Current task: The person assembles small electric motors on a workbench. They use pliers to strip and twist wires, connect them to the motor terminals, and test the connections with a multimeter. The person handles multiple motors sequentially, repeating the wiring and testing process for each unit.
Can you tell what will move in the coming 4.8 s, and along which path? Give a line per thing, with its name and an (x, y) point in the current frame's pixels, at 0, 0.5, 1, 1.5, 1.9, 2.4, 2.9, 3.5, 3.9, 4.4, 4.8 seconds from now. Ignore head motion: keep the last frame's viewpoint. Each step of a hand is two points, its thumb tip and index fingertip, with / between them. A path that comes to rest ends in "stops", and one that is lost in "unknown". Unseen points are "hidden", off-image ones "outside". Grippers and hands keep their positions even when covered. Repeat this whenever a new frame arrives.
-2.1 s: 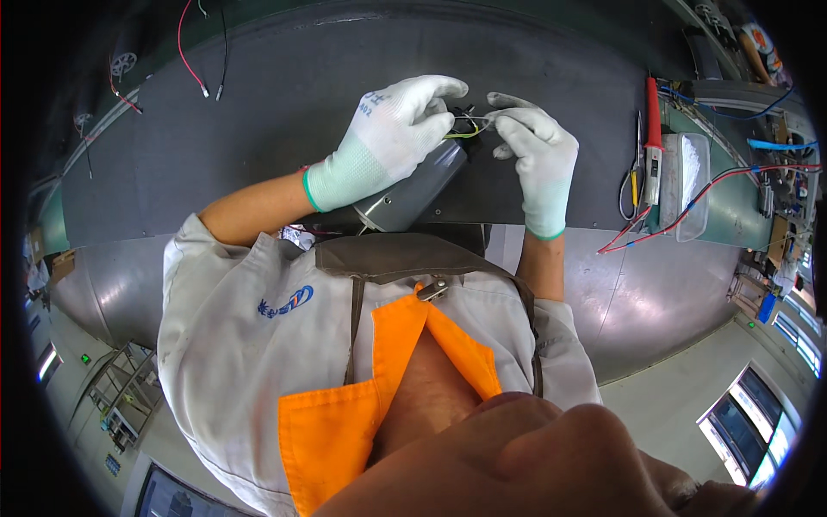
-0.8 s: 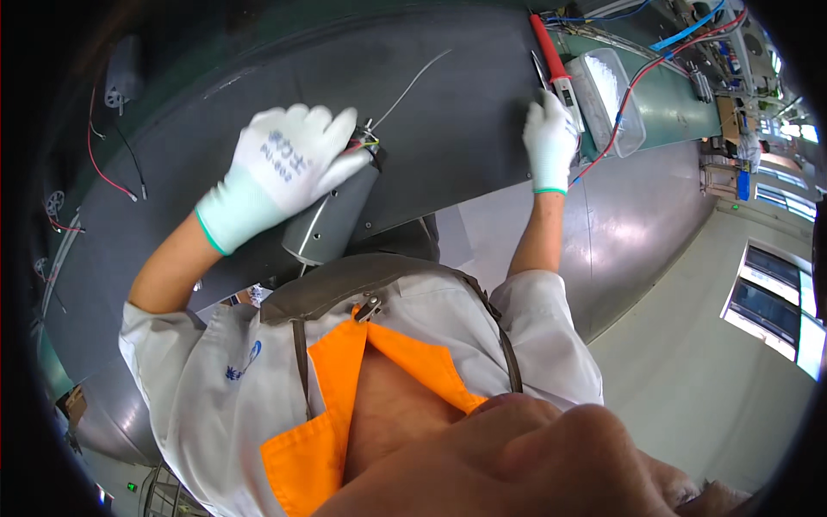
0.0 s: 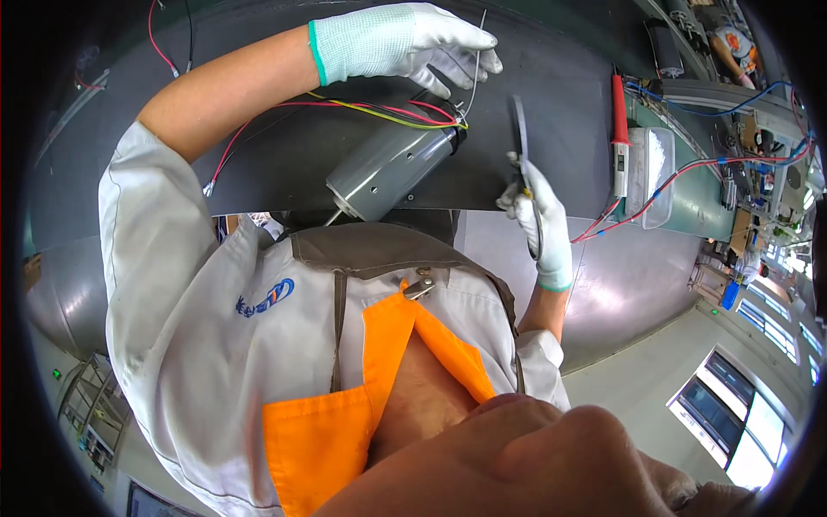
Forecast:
grey cylindrical motor with wires: (394, 162) (394, 162) (395, 148) outside stops
scissors with yellow-wrapped handle: (525, 168) (523, 162) (556, 152) stops
red and white test probe: (620, 136) (620, 136) (620, 136) (620, 136) (620, 136) (620, 136) (620, 136) (611, 109) (473, 7) (597, 95) (617, 127)
blue test cable with black connector: (640, 89) (640, 89) (640, 89) (640, 89) (587, 74) (505, 92) (491, 73) (425, 54) (421, 57) (434, 56) (429, 70)
white zip tie: (477, 67) (336, 117) hidden hidden hidden hidden hidden hidden hidden hidden hidden
left hand: (491, 37)/(494, 67) (363, 66)/(391, 89) (385, 171)/(405, 107) outside (399, 12)/(430, 32) outside/(452, 13) (420, 6)/(455, 19) (381, 1)/(420, 11) (369, 7)/(405, 10) (389, 6)/(423, 19) outside/(368, 14)
right hand: (504, 198)/(519, 156) (503, 178)/(529, 143) (434, 132)/(415, 158) (624, 90)/(632, 91) (555, 62)/(549, 65) (472, 69)/(481, 21) (451, 52)/(464, 7) (607, 141)/(625, 129) (505, 36)/(504, 18) (600, 129)/(612, 105) (515, 80)/(485, 60)

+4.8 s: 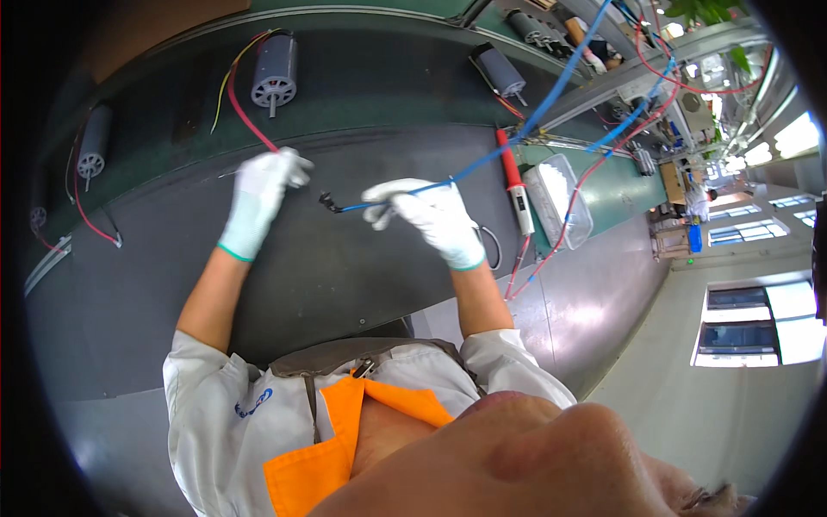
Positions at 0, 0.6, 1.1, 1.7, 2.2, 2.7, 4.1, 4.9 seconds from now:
grey cylindrical motor with wires: (499, 71) (490, 64) (448, 63) (320, 246) (315, 258) (285, 260) (309, 279) (304, 294)
blue test cable with black connector: (349, 208) (466, 152) (517, 132) stops
left hand: (284, 156)/(289, 166) (378, 194)/(385, 158) (382, 174)/(383, 149) (323, 190)/(332, 160) (268, 198)/(271, 221) (269, 194)/(248, 242) (299, 225)/(288, 235) (302, 227)/(275, 269)
right hand: (410, 194)/(385, 185) (494, 80)/(518, 70) (449, 87)/(470, 68) (366, 275)/(374, 217) (324, 229)/(336, 225) (340, 297)/(328, 267) (554, 158)/(552, 158) (322, 269)/(316, 254)

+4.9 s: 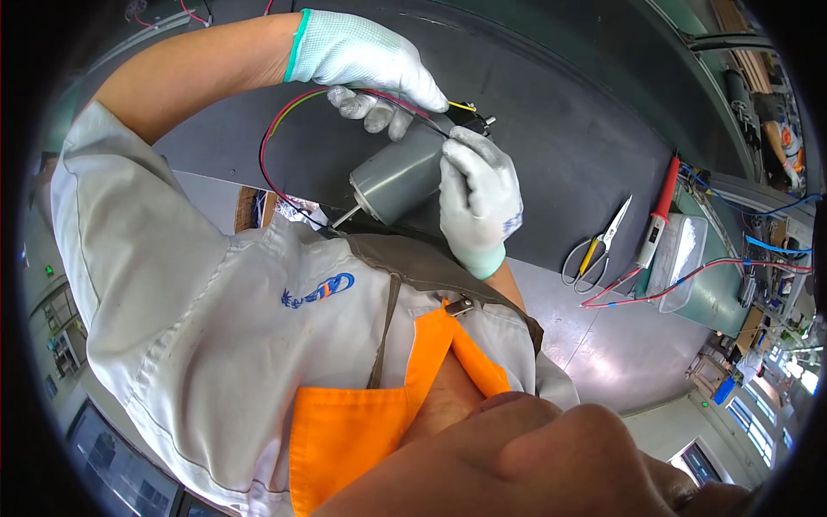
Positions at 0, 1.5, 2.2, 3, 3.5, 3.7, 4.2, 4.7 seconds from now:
grey cylindrical motor with wires: (407, 172) (430, 203) (447, 208) (437, 203) (439, 194) stops
scissors with yellow-wrapped handle: (602, 243) (602, 243) (602, 243) (602, 243) (596, 255) (594, 256) (539, 228) (591, 239)
white zip tie: (446, 136) (510, 154) (526, 149) (529, 168) (561, 143) (543, 130) (534, 97) (303, 166)
left hand: (451, 104)/(391, 128) (505, 151)/(515, 146) (490, 162)/(500, 154) (460, 168)/(492, 150) (554, 159)/(542, 173) (560, 114)/(554, 140) (539, 86)/(540, 110) (412, 184)/(437, 141)
right hand: (442, 160)/(447, 140) (519, 162)/(516, 134) (550, 144)/(543, 138) (586, 156)/(568, 142) (573, 284)/(604, 265) (570, 269)/(594, 242) (515, 244)/(549, 213) (501, 200)/(478, 213)

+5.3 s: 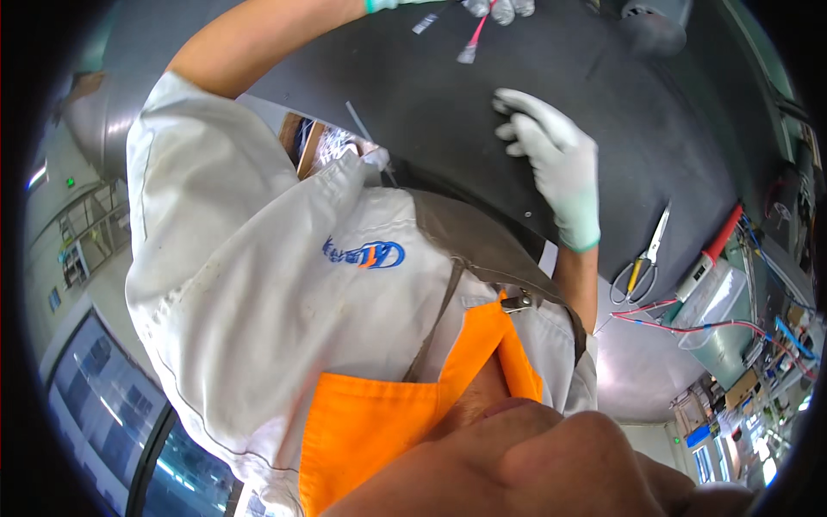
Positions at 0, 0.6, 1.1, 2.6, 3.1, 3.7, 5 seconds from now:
red and white test probe: (711, 252) (711, 252) (711, 252) (711, 252) (711, 252) (711, 252) (633, 70)
blue test cable with black connector: (754, 237) (754, 237) (764, 206) (647, 196) (640, 206) (611, 153) (613, 171)
left hand: outside (546, 86)/(555, 105) (608, 95)/(617, 119) (625, 94)/(649, 118) (610, 95)/(640, 122) (593, 88)/(623, 112) (585, 71)/(619, 90)
right hand: (517, 117)/(505, 95) (638, 199)/(627, 169) (754, 208)/(756, 199) (645, 193)/(658, 115) (635, 200)/(647, 121) (601, 146)/(631, 103) (646, 146)/(667, 91)

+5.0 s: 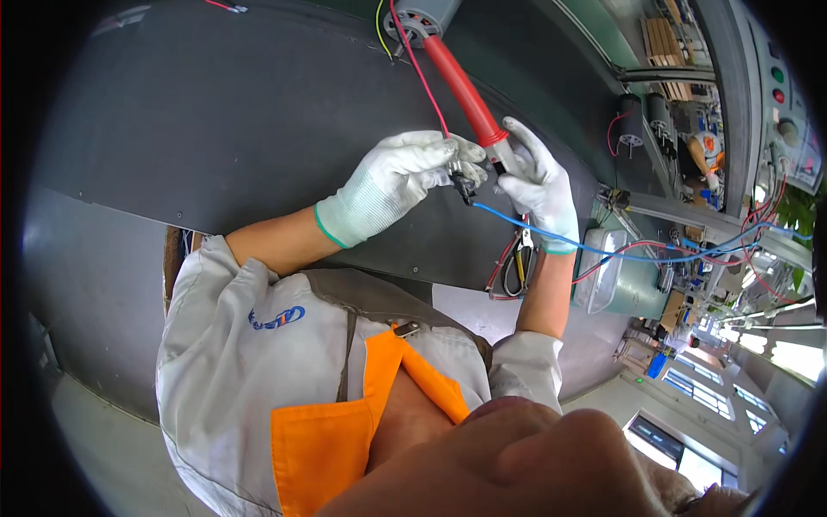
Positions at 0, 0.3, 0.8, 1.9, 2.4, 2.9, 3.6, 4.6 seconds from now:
grey cylindrical motor with wires: (424, 16) (424, 16) (424, 16) outside outside stops
grey cylindrical motor with wires: (631, 119) (631, 119) (631, 119) (629, 114) (594, 96) (449, 156) (398, 154) (420, 219)
red and white test probe: (478, 116) (456, 114) (578, 214) (579, 232) stops
blue test cable with black connector: (478, 206) (469, 205) (452, 173) (585, 196) stops
left hand: (443, 141)/(471, 146) (435, 140)/(466, 148) (435, 124)/(463, 138) outside (515, 41)/(518, 16) (437, 117)/(407, 141) (429, 84)/(371, 119) (430, 163)/(394, 173)
right hand: (501, 177)/(510, 124) (484, 164)/(483, 125) (560, 238)/(589, 215) (621, 129)/(645, 126) (581, 116)/(599, 109) (413, 215)/(452, 161) (228, 252)/(212, 235) (620, 228)/(622, 225)

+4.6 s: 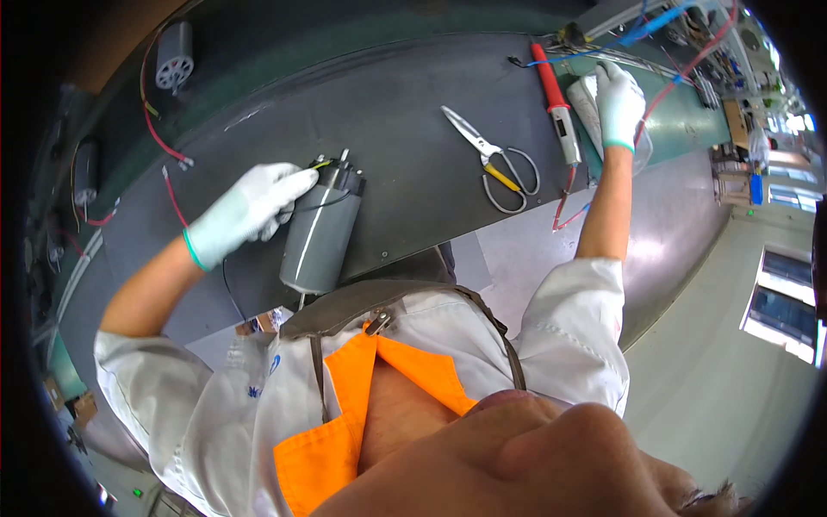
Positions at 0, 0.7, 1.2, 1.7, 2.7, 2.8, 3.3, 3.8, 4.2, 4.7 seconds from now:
grey cylindrical motor with wires: (320, 233) (297, 263) (310, 253) (320, 252) (334, 260) (335, 260) (340, 256) (340, 261) (337, 256) (337, 242)
scissors with yellow-wrapped handle: (491, 155) (491, 155) (491, 155) (491, 155) (491, 155) (491, 155) (491, 155) (491, 155) (491, 155) (503, 188)
white zip tie: hidden (317, 206) (338, 155) (353, 162) (370, 170) (372, 174) (378, 158) (374, 181) (380, 128) (380, 117)
left hand: (312, 176)/(299, 205) (286, 166)/(289, 210) (316, 171)/(321, 170) (341, 168)/(346, 166) (346, 180)/(352, 156) (343, 184)/(346, 155) (357, 184)/(352, 179) (341, 214)/(351, 191) (345, 205)/(345, 174) (384, 128)/(385, 137)
right hand: (596, 69)/(599, 65) (330, 219)/(316, 200) (359, 156)/(350, 132) (360, 164)/(348, 133) (389, 167)/(377, 157) (400, 163)/(389, 158) (410, 122)/(398, 120) (388, 146)/(371, 157) (457, 115)/(447, 101) (503, 226)/(508, 177)

